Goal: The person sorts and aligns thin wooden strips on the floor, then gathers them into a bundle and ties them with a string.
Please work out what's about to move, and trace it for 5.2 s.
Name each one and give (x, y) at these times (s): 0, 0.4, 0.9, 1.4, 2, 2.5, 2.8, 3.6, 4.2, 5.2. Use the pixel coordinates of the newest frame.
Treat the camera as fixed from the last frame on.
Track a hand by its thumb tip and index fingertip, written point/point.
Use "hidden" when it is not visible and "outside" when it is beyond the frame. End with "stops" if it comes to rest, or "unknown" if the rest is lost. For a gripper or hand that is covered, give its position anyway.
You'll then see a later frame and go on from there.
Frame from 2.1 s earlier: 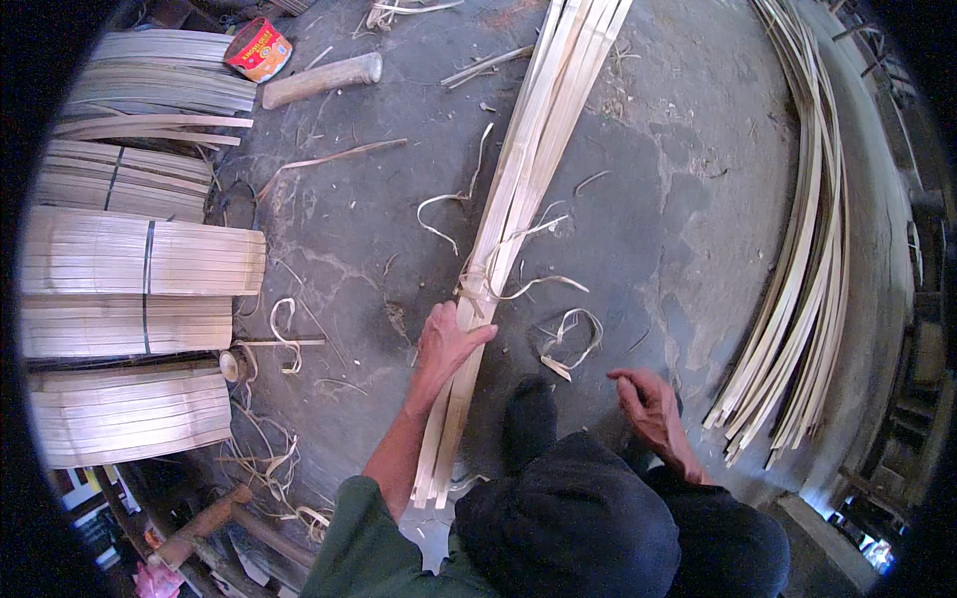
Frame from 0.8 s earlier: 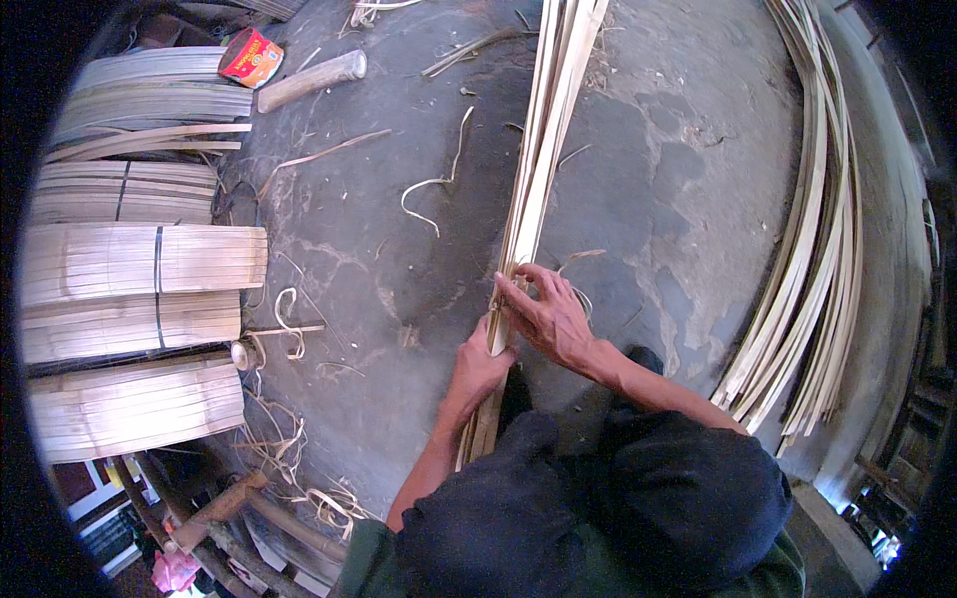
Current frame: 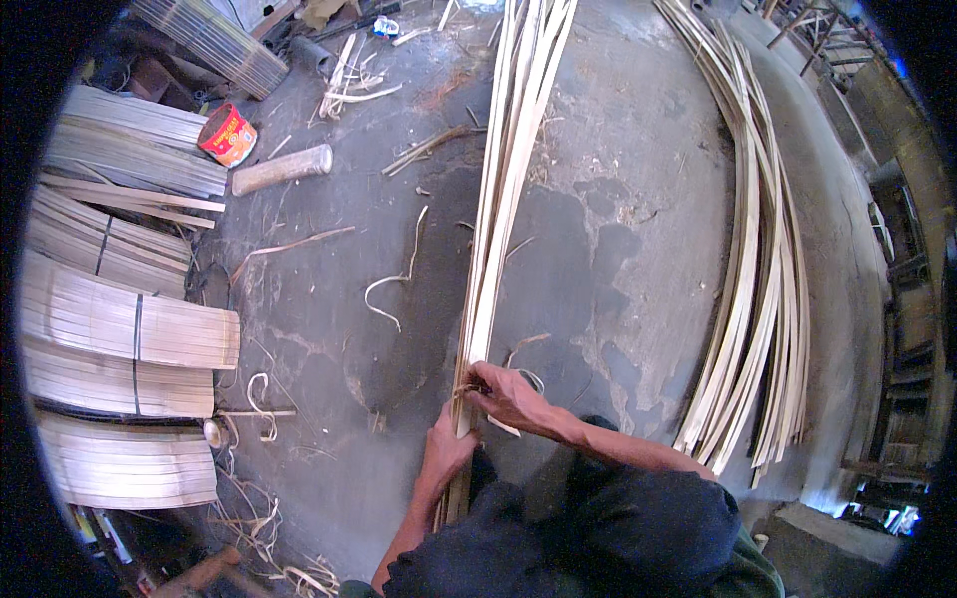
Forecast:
bundle of thin wooden strips: (486, 269) (492, 256) (491, 260) (497, 267) (521, 267) (513, 319) (515, 326) (512, 333) (510, 337) (493, 311)
thin bamboo tying string: (465, 390) (466, 377) (474, 385) (476, 406) (492, 409) (494, 404) (509, 403) (497, 415) (508, 389) (382, 374)
left hand: (477, 429)/(459, 397) (480, 430)/(459, 399) (482, 432)/(459, 394) (479, 453)/(451, 396) (488, 448)/(458, 401) (490, 440)/(480, 429) (497, 436)/(491, 427) (492, 431)/(471, 399) (502, 429)/(474, 388) (469, 438)/(443, 386)
right hand: (471, 393)/(471, 381) (466, 384)/(465, 368) (479, 372)/(488, 373) (503, 421)/(510, 430) (525, 421)/(521, 436) (520, 411)/(521, 406) (544, 403)/(550, 401) (517, 442)/(525, 442) (546, 381)/(544, 371) (560, 242)/(552, 247)

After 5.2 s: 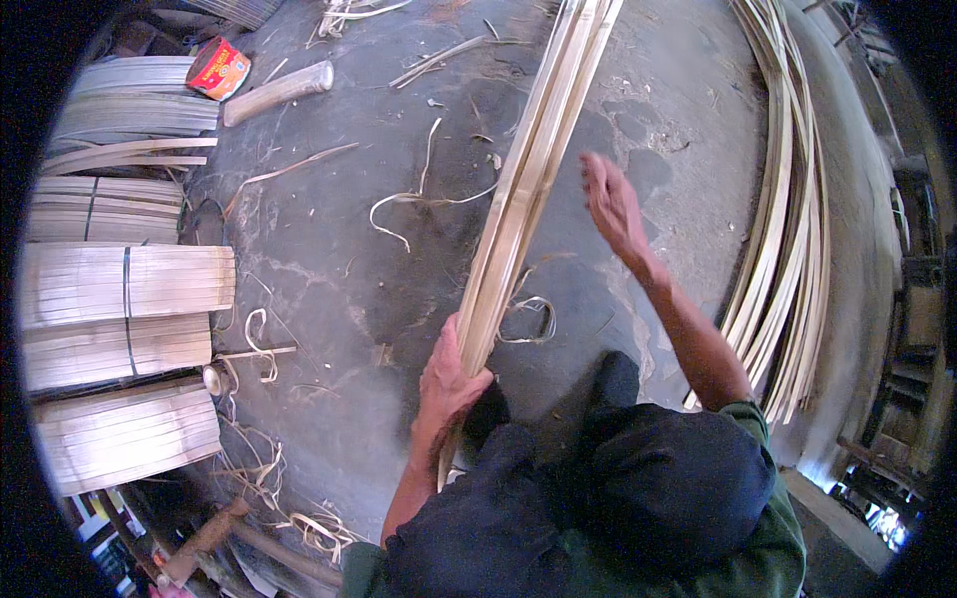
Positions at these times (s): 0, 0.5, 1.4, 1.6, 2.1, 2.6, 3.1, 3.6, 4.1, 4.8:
bundle of thin wooden strips: (510, 232) (506, 212) (524, 195) (532, 195) (525, 202) (520, 216) (519, 212) (506, 226) (513, 237) (523, 273)
left hand: (481, 371)/(454, 314) (468, 398)/(433, 332) (472, 430)/(446, 392) (475, 404)/(454, 365) (485, 406)/(485, 400) (439, 291)/(463, 292) (504, 336)/(505, 332) (476, 430)/(476, 413) (465, 439)/(467, 424) (534, 235)/(536, 247)
right hand: (590, 159)/(579, 165) (576, 176)/(541, 189) (520, 210)/(488, 222) (524, 214)/(492, 230) (530, 194)/(489, 214) (482, 313)/(460, 312) (580, 235)/(544, 262) (541, 189)/(489, 201) (525, 256)/(477, 269) (515, 300)/(481, 312)

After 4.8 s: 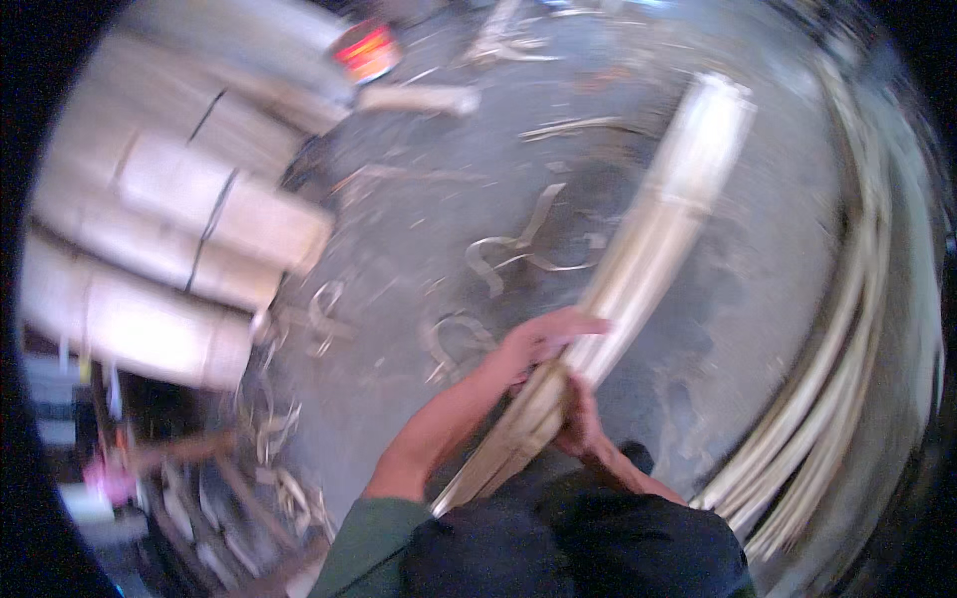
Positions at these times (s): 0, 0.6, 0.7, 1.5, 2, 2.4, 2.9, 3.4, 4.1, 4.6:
bundle of thin wooden strips: (583, 351) (505, 483) (512, 475) (587, 324) (565, 322) (556, 326) (542, 332) (551, 323) (566, 341) (569, 325)
left hand: (605, 322)/(601, 332) (577, 439)/(548, 406) (584, 449)/(552, 413) (565, 371)/(569, 374) (471, 477)/(471, 457) (465, 492)/(461, 468) (513, 422)/(461, 359) (518, 415)/(484, 367) (517, 432)/(510, 417) (515, 433)/(485, 388)
right hand: (569, 372)/(534, 371) (630, 330)/(599, 325) (634, 333)/(601, 326) (493, 444)/(484, 440) (656, 271)/(630, 270) (605, 277)/(566, 276) (590, 283)/(545, 281) (559, 321)/(522, 328) (706, 236)/(641, 211) (700, 184)/(637, 160)

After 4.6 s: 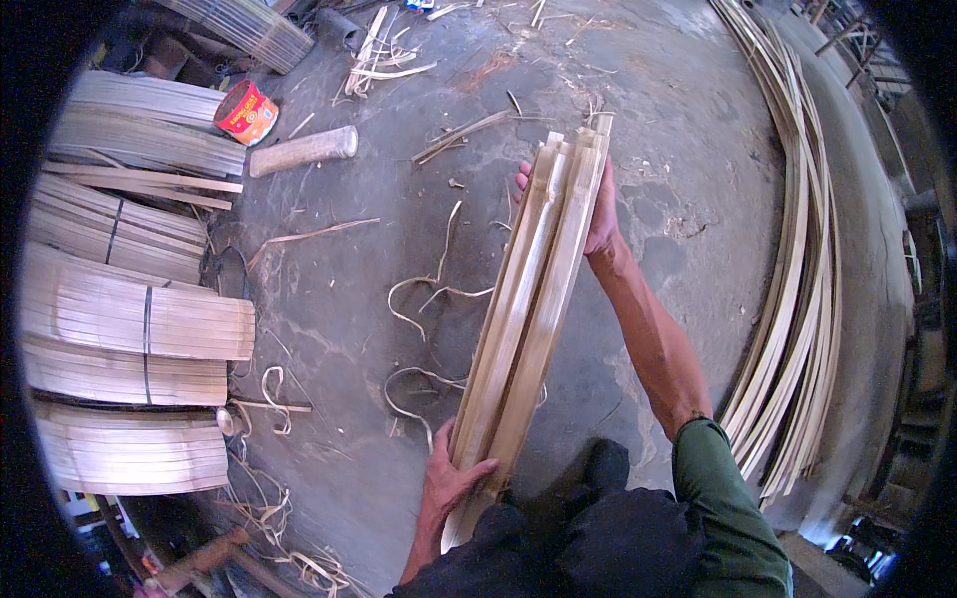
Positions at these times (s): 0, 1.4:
bundle of thin wooden strips: (513, 344) (468, 372)
left hand: (496, 461)/(453, 424) (521, 427)/(456, 398)
right hand: (615, 154)/(540, 148) (507, 19)/(399, 77)

